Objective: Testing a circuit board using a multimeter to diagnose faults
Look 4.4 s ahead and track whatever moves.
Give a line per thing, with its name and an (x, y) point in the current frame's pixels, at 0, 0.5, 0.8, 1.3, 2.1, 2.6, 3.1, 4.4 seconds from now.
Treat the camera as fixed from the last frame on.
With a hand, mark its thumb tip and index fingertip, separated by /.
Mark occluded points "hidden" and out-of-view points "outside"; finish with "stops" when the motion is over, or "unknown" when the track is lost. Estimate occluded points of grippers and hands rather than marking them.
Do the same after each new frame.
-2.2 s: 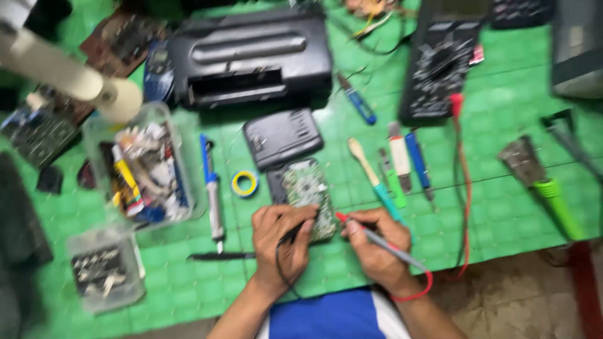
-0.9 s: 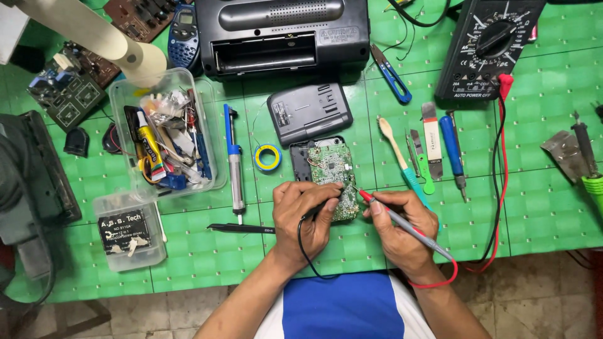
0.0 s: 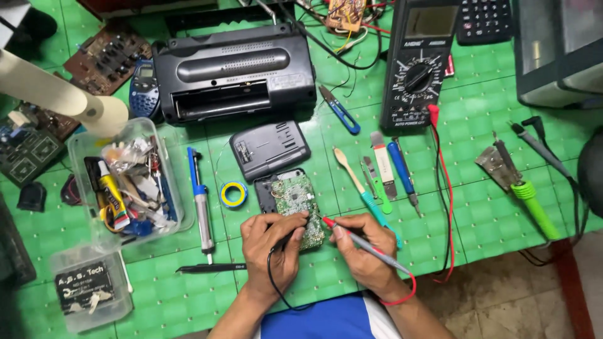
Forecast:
red and grey multimeter probe: (366, 245) (365, 244) (365, 243) (364, 243) (367, 246) (367, 246) (367, 246) (363, 224)
black multimeter probe: (285, 239) (282, 239) (282, 239) (282, 239) (282, 239) (284, 238) (285, 239) (268, 233)
left hand: (300, 227)/(305, 223) (301, 226)/(304, 221) (302, 227)/(303, 222) (301, 228)/(303, 221) (301, 227)/(303, 221) (302, 227)/(305, 221) (302, 226)/(306, 219) (285, 221)/(290, 214)
right hand: (337, 231)/(336, 222) (337, 226)/(338, 222) (338, 225)/(339, 221) (337, 225)/(338, 219) (338, 227)/(338, 223) (338, 228)/(339, 224) (338, 230)/(338, 222) (333, 212)/(333, 208)

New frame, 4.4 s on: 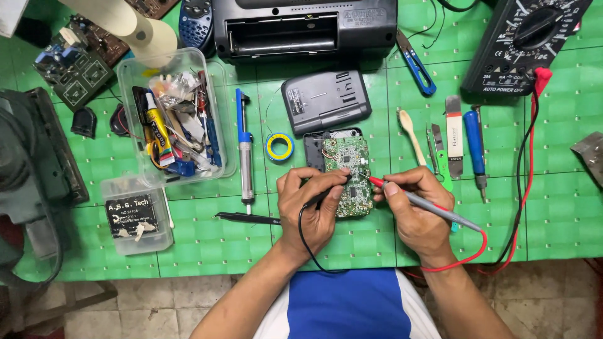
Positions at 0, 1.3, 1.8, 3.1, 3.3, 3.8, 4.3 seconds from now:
black multimeter probe: (320, 196) (324, 196) (326, 196) (340, 189) stops
left hand: (341, 186)/(346, 179) (346, 185)/(350, 179) (346, 186)/(349, 181) (362, 183)/(365, 176) stops

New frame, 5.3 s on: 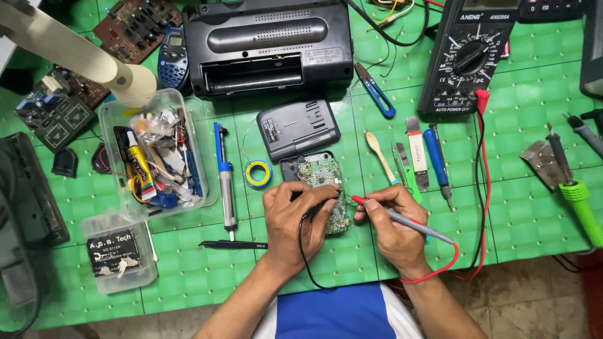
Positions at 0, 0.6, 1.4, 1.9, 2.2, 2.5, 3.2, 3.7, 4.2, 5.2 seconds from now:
red and grey multimeter probe: (402, 219) (400, 220) (392, 212) (387, 211) (386, 211) (386, 212) (386, 212) (385, 207) stops
black multimeter probe: (316, 209) (315, 209) (291, 206) (293, 205) (296, 205) (299, 204) (291, 203) (287, 201) (290, 200) (293, 201)
left hand: (335, 200)/(338, 195) (332, 199)/(336, 194) (310, 195)/(313, 189) (313, 194)/(316, 189) (316, 193)/(319, 188) (317, 194)/(321, 188) (309, 190)/(313, 185) (305, 189)/(308, 184) (308, 188)/(312, 184) (311, 191)/(316, 185)
right hand: (370, 200)/(367, 198) (369, 201)/(368, 202) (361, 194)/(360, 190) (356, 196)/(356, 191) (356, 195)/(356, 191) (358, 196)/(356, 191) (357, 196)/(357, 191) (354, 191)/(353, 187) (353, 190)/(352, 188) (351, 191)/(350, 192)

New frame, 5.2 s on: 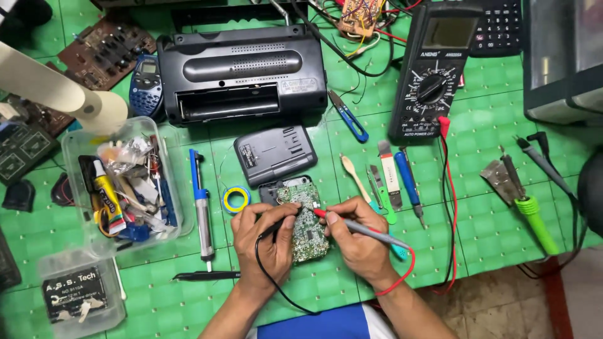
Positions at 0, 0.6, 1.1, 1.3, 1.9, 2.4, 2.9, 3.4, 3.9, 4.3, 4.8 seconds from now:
red and grey multimeter probe: (361, 229) (362, 228) (361, 228) (362, 228) (362, 228) (361, 227) (375, 243) (370, 255) (367, 264) (362, 265) (361, 267)
black multimeter probe: (273, 227) (272, 227) (272, 227) (272, 226) (272, 227) (272, 227) (258, 248) (239, 277) (240, 286) (251, 282) (258, 280)
left hand: (291, 215)/(296, 210) (290, 215)/(294, 211) (289, 215)/(293, 212) (288, 215)/(293, 212) (289, 215)/(292, 211) (289, 216)/(293, 212) (277, 236)/(282, 228) (256, 266)/(267, 258) (259, 275)/(269, 271) (269, 271)/(276, 267) (276, 272)/(281, 267)
right hand: (330, 213)/(329, 214) (332, 212)/(330, 209) (331, 213)/(331, 210) (331, 213)/(330, 210) (331, 212)/(330, 210) (331, 212)/(330, 210) (345, 228)/(344, 221) (339, 241)/(338, 234) (335, 253)/(335, 247) (328, 253)/(329, 250) (325, 253)/(326, 249)

